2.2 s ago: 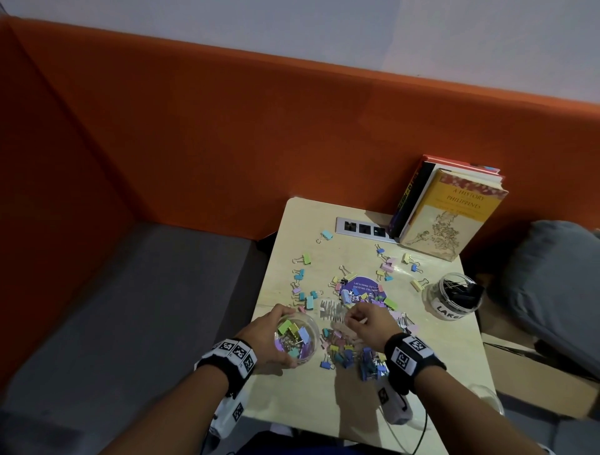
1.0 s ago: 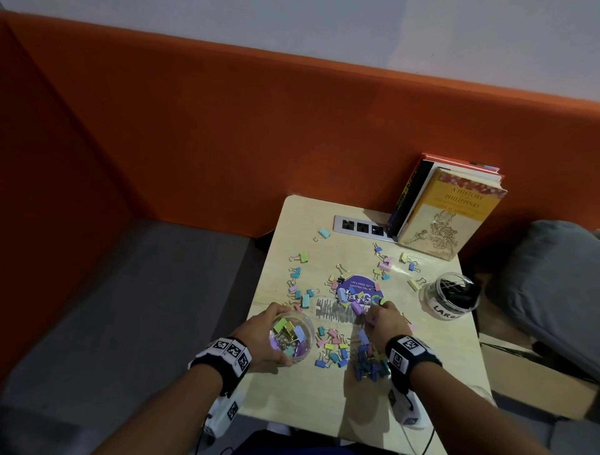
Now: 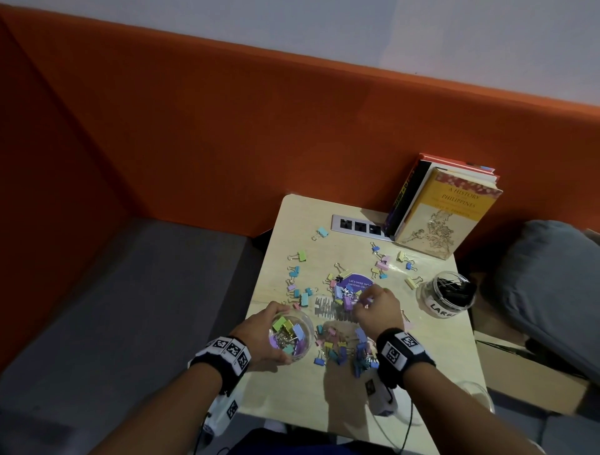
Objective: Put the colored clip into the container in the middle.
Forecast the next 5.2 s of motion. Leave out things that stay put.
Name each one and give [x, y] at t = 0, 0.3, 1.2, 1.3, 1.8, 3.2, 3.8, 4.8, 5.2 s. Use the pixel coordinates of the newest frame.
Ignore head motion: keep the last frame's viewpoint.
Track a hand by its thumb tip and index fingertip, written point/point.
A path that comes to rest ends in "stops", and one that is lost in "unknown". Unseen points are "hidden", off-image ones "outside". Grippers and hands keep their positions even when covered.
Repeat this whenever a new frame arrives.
purple binder clip: [367, 302] [309, 327] hidden hidden hidden hidden hidden hidden hidden
pink binder clip: hidden [394, 314] [383, 328] [384, 328] [330, 310] hidden hidden hidden hidden
pink binder clip: [406, 325] [406, 325] hidden hidden hidden [372, 321] [313, 312] hidden hidden
right hand: [358, 304]/[360, 301] [316, 327]/[313, 318] [385, 330]/[378, 325] [384, 328]/[377, 324] [330, 316]/[325, 307] [369, 322]/[374, 317] [317, 311]/[318, 307] [360, 333]/[359, 328] [365, 331]/[361, 327]

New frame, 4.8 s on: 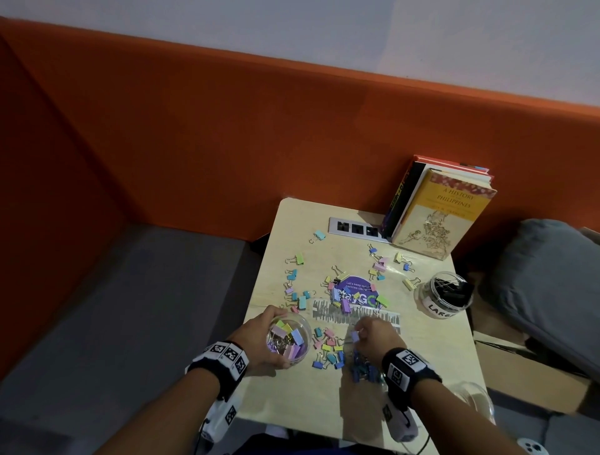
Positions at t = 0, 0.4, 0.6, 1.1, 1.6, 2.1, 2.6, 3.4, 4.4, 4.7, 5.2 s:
clear round container of colored clips: [287, 340] [288, 340] [287, 340] [287, 340] [287, 340] [299, 349] [296, 346] [301, 345] [414, 323] [416, 322] [423, 328]
light blue binder clip: [355, 336] [356, 336] [357, 335] [333, 315] [285, 343] hidden hidden hidden hidden hidden hidden
purple binder clip: [346, 306] [346, 306] [346, 306] [346, 306] [346, 306] [346, 306] [347, 315] [304, 345] hidden hidden hidden
left hand: [288, 370]/[288, 316] [288, 369]/[288, 316] [288, 369]/[288, 316] [288, 370]/[288, 316] [290, 369]/[287, 315] [299, 377]/[298, 319] [296, 377]/[296, 320] [300, 375]/[298, 318] [320, 311]/[318, 310] [306, 307]/[303, 306] [297, 293]/[296, 283]
right hand: [358, 335]/[357, 331] [363, 333]/[359, 330] [364, 334]/[355, 329] [334, 317]/[336, 315] [317, 327]/[317, 322] [347, 321]/[344, 316] [355, 321]/[349, 310] [318, 366]/[316, 315] [412, 346]/[428, 296] [420, 340]/[431, 295] [427, 353]/[433, 302]

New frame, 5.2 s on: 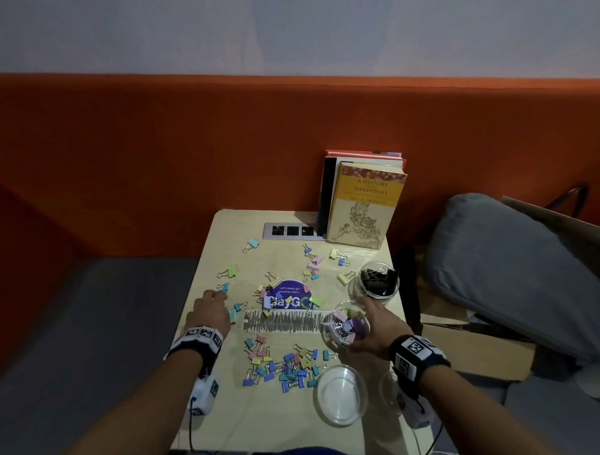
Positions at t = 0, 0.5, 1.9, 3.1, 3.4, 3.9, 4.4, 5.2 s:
teal binder clip: [232, 316] [236, 317] [340, 321] hidden hidden hidden hidden hidden
green binder clip: [316, 301] [316, 301] [316, 301] [308, 305] [331, 293] hidden hidden hidden
light blue binder clip: [267, 302] [267, 302] hidden hidden hidden hidden [265, 303] [340, 308]
left hand: [224, 308]/[225, 297] [230, 321]/[231, 310] [296, 306]/[300, 299] [307, 306]/[310, 300] [327, 291]/[330, 286] [296, 301]/[300, 305] [266, 309]/[265, 296] [340, 317]/[344, 292]

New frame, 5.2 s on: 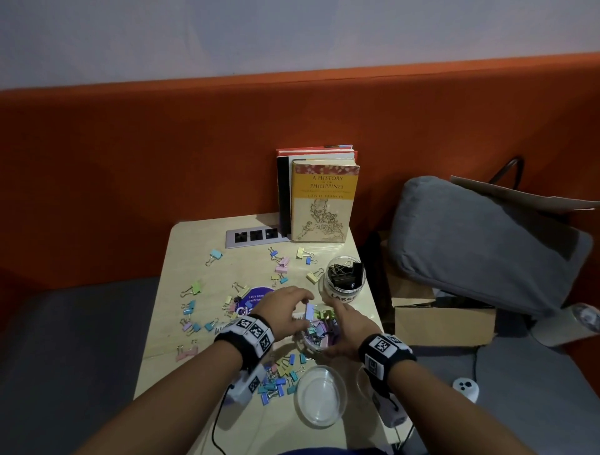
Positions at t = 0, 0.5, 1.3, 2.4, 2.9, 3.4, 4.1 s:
clear round container of colored clips: [320, 327] [308, 328] [265, 323] stops
light blue binder clip: [309, 311] [305, 323] hidden hidden hidden hidden hidden
yellow binder clip: [312, 278] [312, 278] hidden [275, 312] hidden hidden hidden
pink binder clip: [282, 268] [282, 268] [282, 268] [282, 268] [282, 268] [283, 266] [291, 284]
left hand: [310, 320]/[312, 293] [305, 347]/[307, 295] [264, 340]/[263, 293] stops
right hand: [322, 353]/[326, 293] [307, 354]/[312, 298] [300, 309]/[303, 280] [276, 323]/[274, 311] [283, 288]/[281, 280] [286, 296]/[280, 274] [303, 313]/[301, 298]

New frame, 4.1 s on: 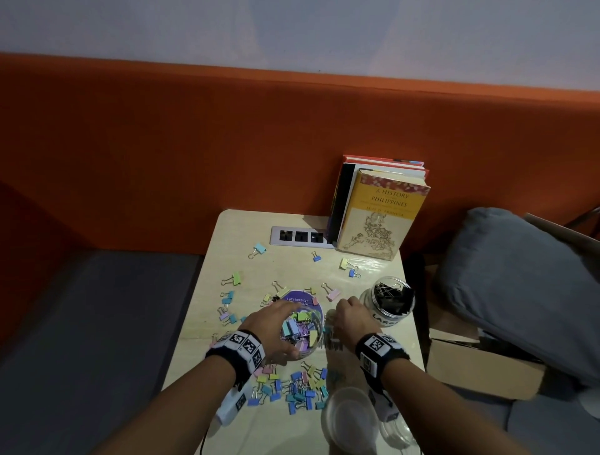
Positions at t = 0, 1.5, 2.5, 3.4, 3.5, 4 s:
pink binder clip: [333, 295] hidden [331, 308] [309, 327] hidden hidden
right hand: [342, 328]/[341, 311] [334, 318]/[325, 302] [334, 303]/[337, 304] [315, 323]/[314, 298] [319, 319]/[316, 300] [293, 339]/[304, 301]

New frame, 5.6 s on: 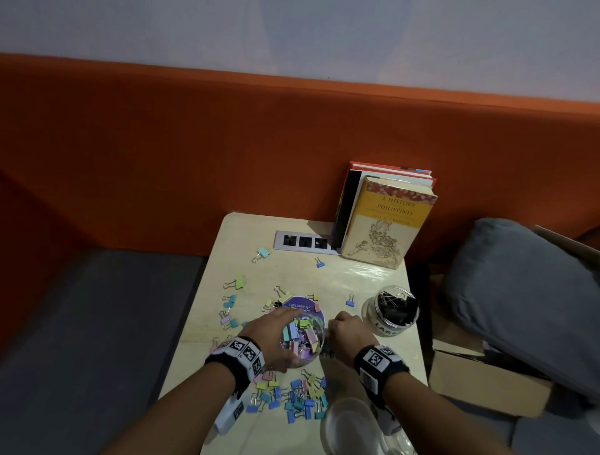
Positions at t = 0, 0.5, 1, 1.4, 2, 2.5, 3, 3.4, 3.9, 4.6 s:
clear round container of colored clips: [302, 339] [303, 341] [302, 339] [301, 340] [333, 344] [334, 342] [333, 341] [333, 343] [333, 343] [328, 344]
yellow binder clip: hidden hidden [317, 329] [296, 340] hidden hidden hidden hidden hidden hidden
pale yellow binder clip: hidden [269, 314] [269, 314] [269, 314] [269, 314] hidden hidden hidden [321, 329] [320, 337]
left hand: [299, 357]/[302, 304] [299, 363]/[302, 309] [298, 364]/[300, 309] [297, 364]/[302, 310] [257, 307]/[263, 304] [275, 319]/[290, 293] [274, 324]/[281, 305] [296, 318]/[302, 305] [319, 339]/[326, 312] [292, 321]/[307, 308]
right hand: [333, 337]/[334, 331] [352, 341]/[353, 331] [314, 341]/[312, 317] [303, 375]/[310, 312] [337, 366]/[346, 311] [341, 354]/[347, 310] [340, 366]/[348, 311] [340, 367]/[347, 311] [340, 365]/[348, 311] [334, 366]/[344, 311]

